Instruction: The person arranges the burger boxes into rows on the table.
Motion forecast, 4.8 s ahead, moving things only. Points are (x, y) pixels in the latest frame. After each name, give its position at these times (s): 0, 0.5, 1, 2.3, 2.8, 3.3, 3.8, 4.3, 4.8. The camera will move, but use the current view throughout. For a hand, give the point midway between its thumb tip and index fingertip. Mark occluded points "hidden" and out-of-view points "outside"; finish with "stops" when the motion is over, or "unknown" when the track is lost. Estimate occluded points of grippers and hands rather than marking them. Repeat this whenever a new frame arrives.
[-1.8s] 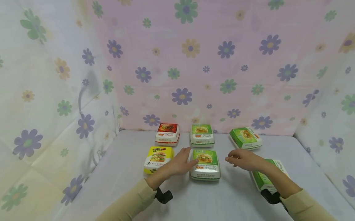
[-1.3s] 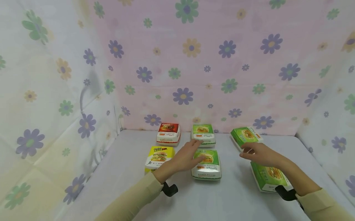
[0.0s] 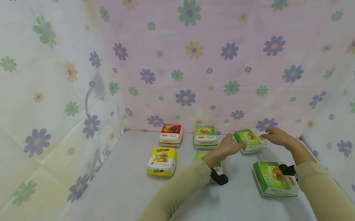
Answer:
green and white burger box: (250, 141) (250, 140) (250, 141) (249, 144) (249, 144) (249, 144) (247, 140) (242, 138) (241, 138)

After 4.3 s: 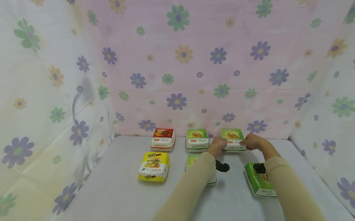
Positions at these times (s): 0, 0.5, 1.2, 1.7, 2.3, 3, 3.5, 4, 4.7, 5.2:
left hand: (221, 141) (220, 139) (226, 142) (239, 165) (248, 176) (246, 176) (244, 174) (243, 171) (245, 179) (249, 179)
right hand: (238, 146) (240, 145) (252, 147) (264, 160) (267, 165) (270, 170) (268, 166) (267, 171) (266, 172) (269, 175)

